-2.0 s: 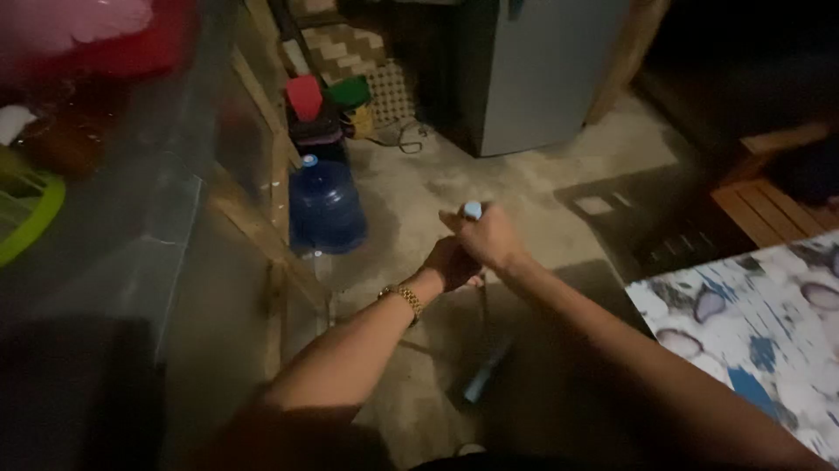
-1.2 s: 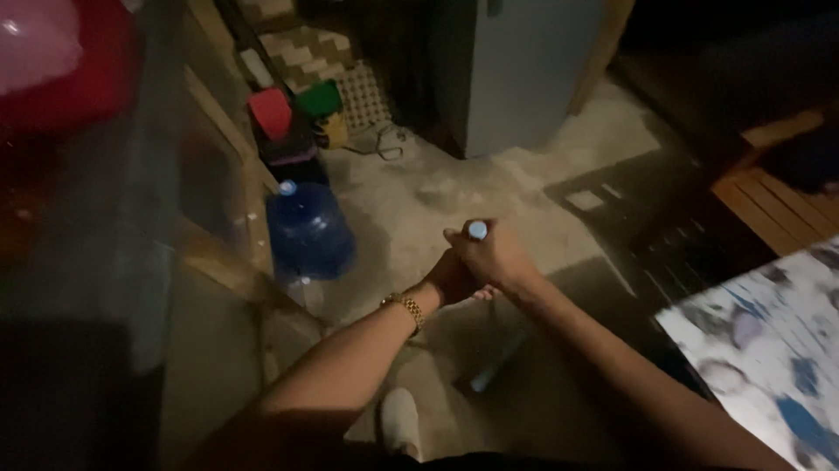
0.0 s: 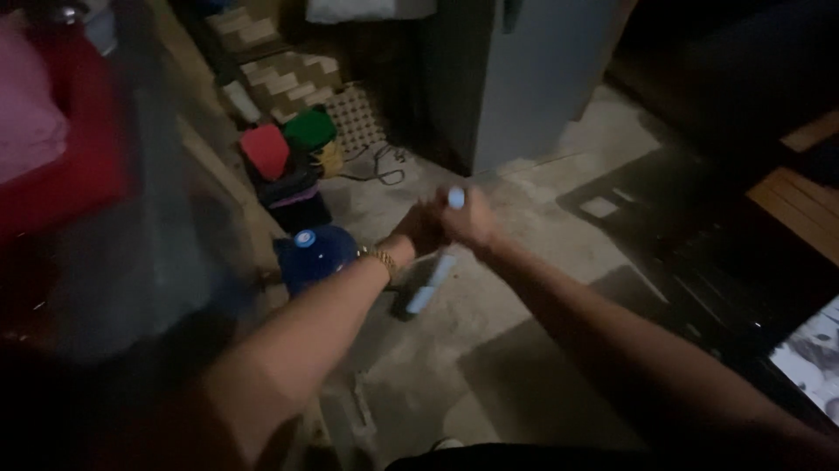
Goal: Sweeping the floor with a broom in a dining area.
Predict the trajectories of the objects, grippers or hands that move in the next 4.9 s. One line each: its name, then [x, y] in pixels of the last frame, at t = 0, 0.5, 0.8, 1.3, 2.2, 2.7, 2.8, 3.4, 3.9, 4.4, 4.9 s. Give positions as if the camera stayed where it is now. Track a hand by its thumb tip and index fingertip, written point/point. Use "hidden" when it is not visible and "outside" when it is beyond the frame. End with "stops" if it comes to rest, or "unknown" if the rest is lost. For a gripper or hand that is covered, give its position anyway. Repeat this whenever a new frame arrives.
light blue broom with metal handle: [442, 251] [484, 291] [438, 281] [490, 273] [443, 230] [417, 270] [429, 269] [452, 251] [468, 223] [432, 230] [388, 153]
left hand: [446, 232]/[443, 222] [487, 251]/[480, 252] [458, 255]/[454, 246] [478, 249]/[475, 250] [451, 217]/[452, 218] [436, 267]/[440, 263] [456, 254]/[459, 257] [455, 261]/[458, 253] [489, 209]/[491, 205] [448, 222]/[447, 213] [412, 156]/[415, 155]
right hand: [433, 198]/[441, 205] [458, 208]/[473, 223] [455, 229]/[462, 236] [444, 207]/[462, 217] [382, 164]/[397, 169] [400, 222]/[412, 233] [409, 207]/[420, 220] [451, 233]/[451, 224] [459, 162]/[458, 170] [419, 184]/[424, 188] [393, 137]/[406, 147]

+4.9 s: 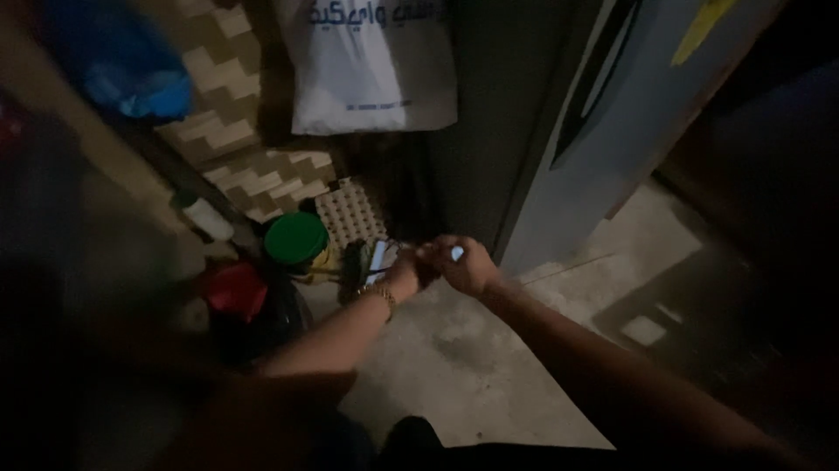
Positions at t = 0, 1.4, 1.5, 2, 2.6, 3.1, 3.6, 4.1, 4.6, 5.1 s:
light blue broom with metal handle: [413, 262] [582, 328] [596, 320] [619, 404] [620, 336] [650, 310] [657, 337] [687, 292] [681, 264] [663, 285]
left hand: [440, 264]/[443, 258] [619, 347]/[616, 344] [613, 338]/[602, 337] [678, 396]/[662, 395] [623, 344]/[634, 346] [688, 328]/[683, 325] [697, 344]/[699, 341] [687, 304]/[673, 304] [709, 290]/[690, 285] [689, 300]/[683, 297]
right hand: [424, 254]/[438, 262] [623, 294]/[628, 302] [616, 312]/[617, 318] [680, 320]/[683, 346] [664, 297]/[672, 311] [726, 263]/[730, 282] [713, 265]/[722, 295] [707, 255]/[707, 269] [752, 219]/[752, 241] [728, 210]/[735, 234]

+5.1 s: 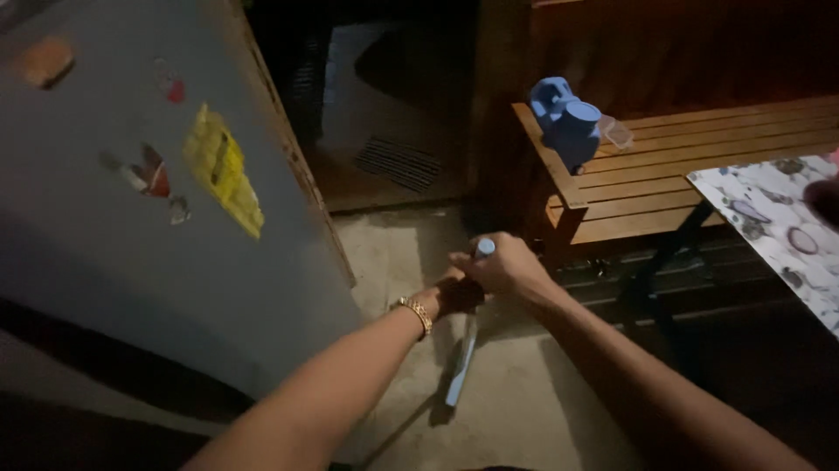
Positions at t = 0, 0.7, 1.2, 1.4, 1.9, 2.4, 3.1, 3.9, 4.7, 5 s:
light blue broom with metal handle: [472, 321] [455, 297] [471, 259] [492, 271] [491, 203] [507, 208] [445, 177] [434, 179] [448, 207] [478, 215]
left hand: [489, 294]/[485, 294] [481, 282]/[480, 275] [502, 262]/[494, 257] [511, 259]/[506, 253] [500, 218]/[491, 212] [504, 181]/[488, 175] [462, 176]/[457, 178] [459, 175]/[464, 177] [484, 216]/[488, 216] [496, 226]/[495, 234]
right hand: [454, 258]/[473, 262] [462, 238]/[474, 246] [486, 236]/[500, 227] [504, 218]/[511, 220] [489, 176]/[498, 184] [477, 146]/[496, 148] [437, 103]/[451, 116] [424, 104]/[437, 118] [455, 141]/[466, 156] [474, 180]/[477, 200]

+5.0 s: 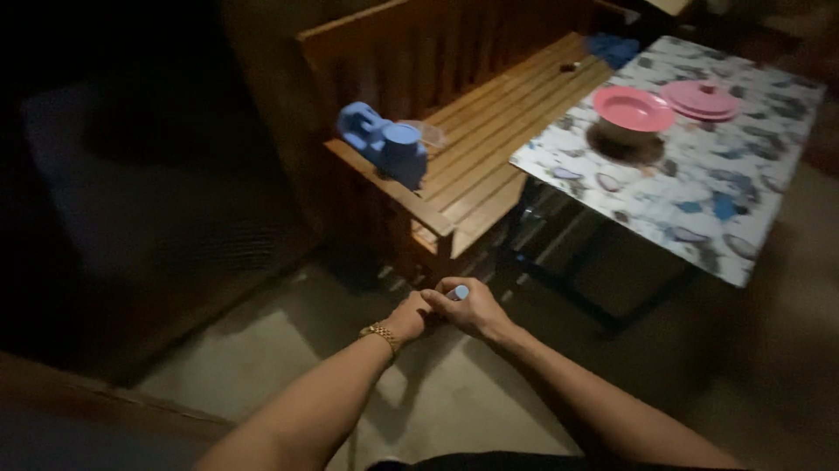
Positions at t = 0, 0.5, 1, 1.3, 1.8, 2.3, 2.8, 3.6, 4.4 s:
light blue broom with metal handle: [435, 314] [491, 304] [556, 350] [556, 317] [601, 375] [547, 418] [605, 389] [761, 431] outside
left hand: [449, 305]/[448, 311] [518, 289]/[523, 284] [574, 311]/[583, 304] [556, 320]/[560, 321] [611, 344]/[614, 333] [577, 407]/[573, 403] [640, 378]/[630, 372] [790, 396]/[782, 376] outside
right hand: [424, 293]/[435, 306] [516, 257]/[525, 269] [569, 288]/[577, 296] [563, 297]/[563, 307] [602, 319]/[608, 316] [593, 390]/[592, 387] [647, 374]/[644, 361] outside/[836, 385] outside

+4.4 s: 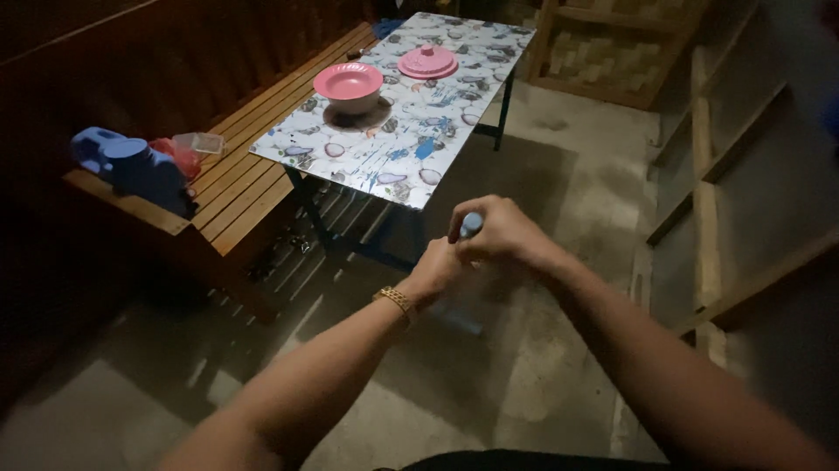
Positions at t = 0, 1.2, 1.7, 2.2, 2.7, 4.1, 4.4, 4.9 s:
light blue broom with metal handle: [456, 275] [381, 313] [302, 281] [268, 259] [267, 242] [262, 223] [305, 227] [312, 227]
left hand: [474, 259]/[473, 256] [414, 311]/[407, 303] [354, 258]/[353, 256] [304, 246]/[317, 233] [309, 231]/[315, 229] [290, 224]/[290, 219] [312, 195]/[321, 199] [334, 225]/[340, 220]
right hand: [458, 250]/[455, 239] [403, 284]/[410, 277] [278, 217]/[302, 235] [235, 195]/[246, 205] [233, 201]/[251, 211] [239, 194]/[255, 206] [261, 165]/[281, 179] [280, 194]/[293, 206]

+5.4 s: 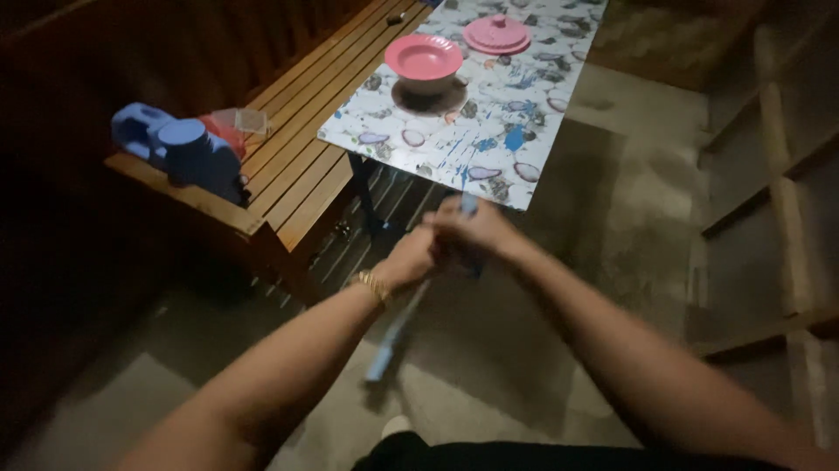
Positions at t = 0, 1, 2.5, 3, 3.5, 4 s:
light blue broom with metal handle: [419, 290] [530, 311] [540, 338] [548, 358] [467, 392] [342, 422]
left hand: [453, 259]/[456, 246] [538, 313]/[543, 307] [543, 320]/[542, 326] [555, 317]/[557, 318] [481, 346]/[479, 335] [369, 400]/[369, 364]
right hand: [428, 219]/[436, 230] [534, 295]/[545, 310] [550, 325]/[568, 338] [519, 290]/[538, 301] [424, 336]/[449, 337] [333, 409]/[361, 413]

